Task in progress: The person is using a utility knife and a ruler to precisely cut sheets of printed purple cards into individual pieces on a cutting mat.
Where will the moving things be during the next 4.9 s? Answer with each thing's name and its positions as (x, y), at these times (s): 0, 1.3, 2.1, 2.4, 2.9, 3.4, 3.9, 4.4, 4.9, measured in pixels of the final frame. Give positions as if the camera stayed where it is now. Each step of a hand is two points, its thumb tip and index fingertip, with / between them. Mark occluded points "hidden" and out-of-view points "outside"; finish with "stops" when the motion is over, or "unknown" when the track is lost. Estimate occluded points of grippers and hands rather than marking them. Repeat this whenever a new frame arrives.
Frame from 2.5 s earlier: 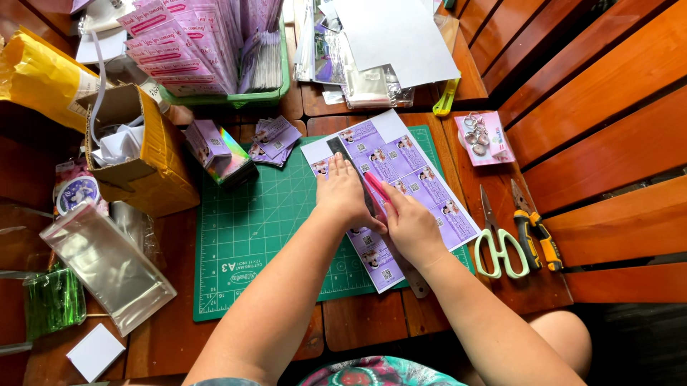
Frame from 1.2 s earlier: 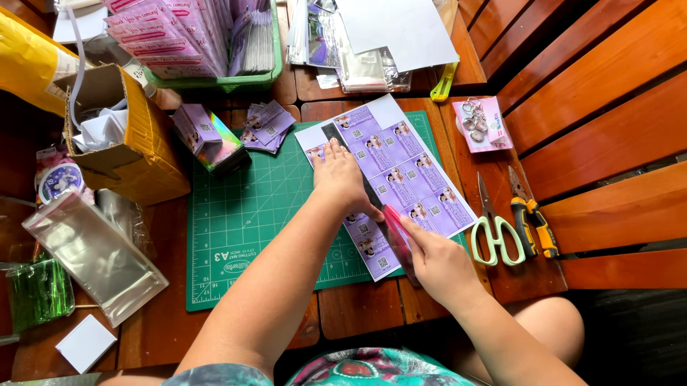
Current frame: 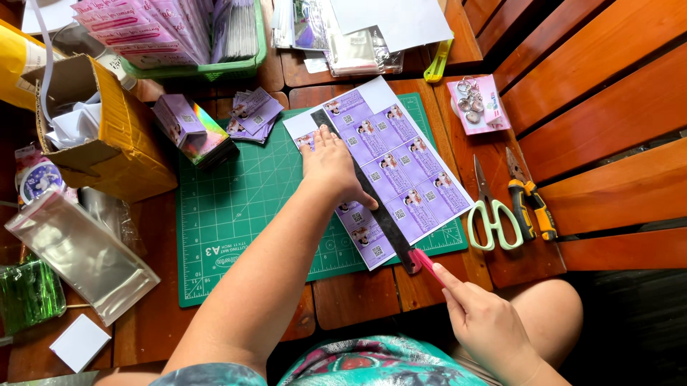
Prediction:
pink utility knife: (427, 265) (419, 245) (466, 245) stops
dark metal ruler: hidden (367, 192) (429, 154) (435, 153) (432, 152) (429, 154) (429, 158) stops
sheet of printed purple cards: (379, 168) (379, 168) (379, 168) (379, 168) (376, 169) (375, 169) (351, 196) (313, 212) (345, 221)
right hand: (448, 297)/(437, 263) (409, 275)/(414, 261) (446, 251)/(450, 239) stops

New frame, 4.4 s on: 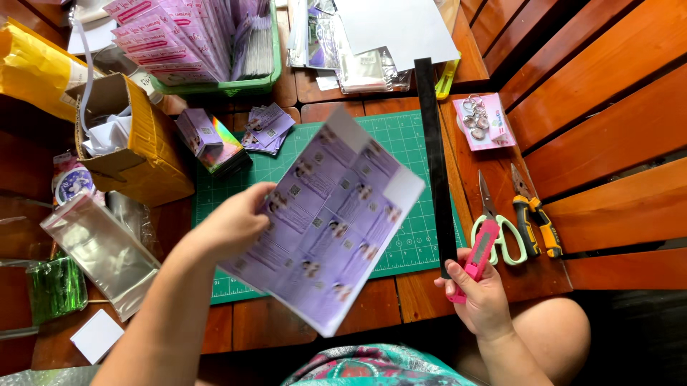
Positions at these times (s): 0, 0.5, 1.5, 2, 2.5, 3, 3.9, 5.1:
dark metal ruler: (438, 172) (442, 171) (443, 173) (438, 173) (445, 174) (451, 173) stops
sheet of printed purple cards: (322, 220) (353, 230) (360, 223) (358, 218) (359, 218) (355, 217) (354, 218) (372, 166)
left hand: (269, 220)/(289, 193) (348, 165)/(352, 180) (341, 211)/(309, 180) (340, 205)/(321, 167) (338, 207)/(320, 172) (332, 291)/(319, 293) (309, 280)/(323, 224) (314, 246)/(313, 222)
right hand: (452, 268)/(456, 254) (454, 267)/(459, 253) (455, 267)/(460, 252) (452, 268)/(455, 251) (461, 267)/(464, 249) (464, 268)/(467, 250) (467, 266)/(471, 249) (452, 269)/(460, 244)

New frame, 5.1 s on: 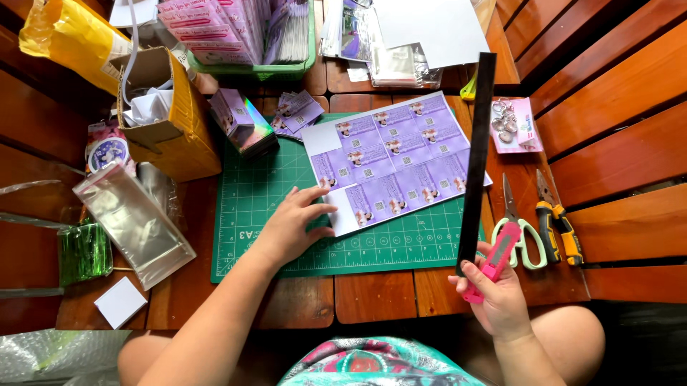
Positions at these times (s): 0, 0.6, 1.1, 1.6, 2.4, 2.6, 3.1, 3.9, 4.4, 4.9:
pink utility knife: (493, 261) (421, 286) (419, 295) stops
dark metal ruler: (477, 169) (371, 226) (369, 237) (369, 234) stops
sheet of printed purple cards: (395, 161) (406, 151) stops
left hand: (333, 235)/(334, 211) (362, 225)/(354, 194) (357, 220)/(358, 190) (361, 219)/(356, 186) stops
right hand: (469, 269)/(479, 245) (402, 302)/(397, 281) (400, 317)/(395, 280) (400, 316)/(396, 282) stops

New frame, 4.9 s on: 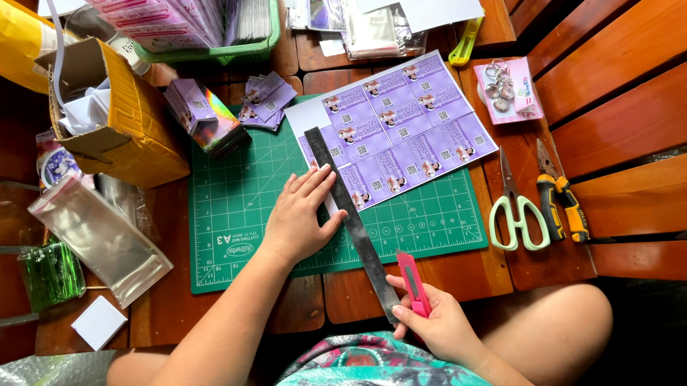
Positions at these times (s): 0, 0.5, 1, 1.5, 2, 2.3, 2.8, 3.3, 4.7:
pink utility knife: (414, 286) (400, 217) (354, 188) (349, 194) (340, 194) (341, 198) (350, 217) (360, 232) (399, 265)
sheet of printed purple cards: (391, 130) (391, 130) (391, 130) (391, 130) (391, 130) (391, 130) (391, 130) (391, 130) (385, 52)
left hand: (345, 213)/(336, 174) (344, 214)/(335, 175) (346, 214)/(338, 175) (345, 215)/(338, 177) (343, 214)/(338, 180) (344, 214)/(338, 178) (344, 213)/(336, 177) (345, 214)/(337, 177) (302, 58)/(310, 58)
right hand: (395, 311)/(388, 277) (403, 228)/(397, 197) (356, 206)/(350, 171) (352, 212)/(345, 177) (348, 206)/(342, 177) (351, 214)/(345, 185) (360, 236)/(351, 206) (374, 254)/(362, 221) (389, 306)/(395, 277)

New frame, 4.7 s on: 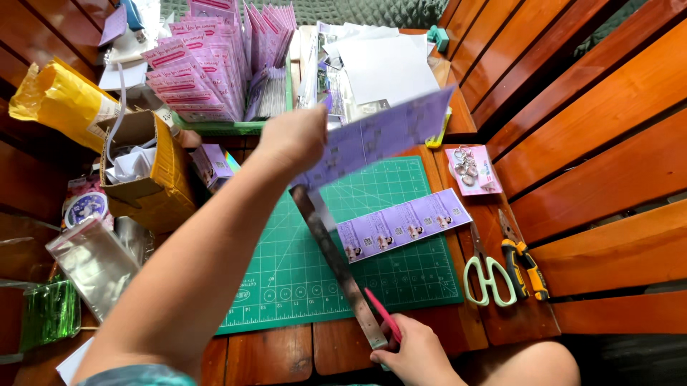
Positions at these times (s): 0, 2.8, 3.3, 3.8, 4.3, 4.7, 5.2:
pink utility knife: (384, 316) hidden (392, 307) (419, 311) (432, 291) (421, 293) (417, 290)
dark metal ruler: (340, 270) hidden (367, 256) (385, 262) (410, 229) (396, 244) (381, 251)
sheet of printed purple cards: (376, 136) (376, 89) stops
strip of purple cards: (404, 225) (404, 225) (432, 224) (324, 62) (313, 234) (301, 243) (310, 245)
left hand: (312, 136)/(318, 136) (434, 159)/(429, 141) (447, 195)/(448, 190) (259, 8)/outside (327, 166)/(328, 140) (347, 215)/(359, 203) (353, 212)/(356, 194)

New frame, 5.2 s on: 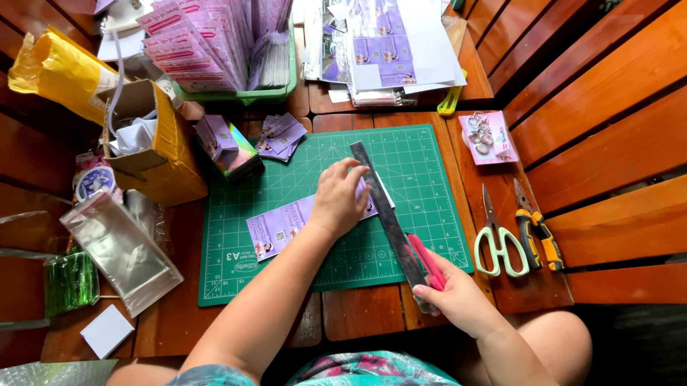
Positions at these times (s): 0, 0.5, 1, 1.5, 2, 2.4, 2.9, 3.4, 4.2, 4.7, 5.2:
pink utility knife: (427, 264) (428, 270) (429, 273) (426, 273) (425, 275) (425, 275) (425, 275) (424, 274) (393, 186) (382, 188) (381, 193)
left hand: (362, 185)/(364, 167) (386, 218)/(375, 182) (385, 219)/(375, 183) (386, 218)/(375, 182) (386, 218)/(375, 182) (385, 217)/(375, 181) (386, 217)/(374, 181) (385, 217)/(374, 181) (383, 219)/(371, 183) stops
right hand: (415, 289)/(409, 249) (417, 296)/(421, 257) (418, 296)/(417, 256) (416, 297)/(419, 257) (415, 297)/(419, 257) (415, 297)/(419, 257) (414, 297)/(418, 257) (415, 296)/(419, 257) (395, 199)/(394, 175) (383, 196)/(380, 175) (389, 202)/(382, 182)

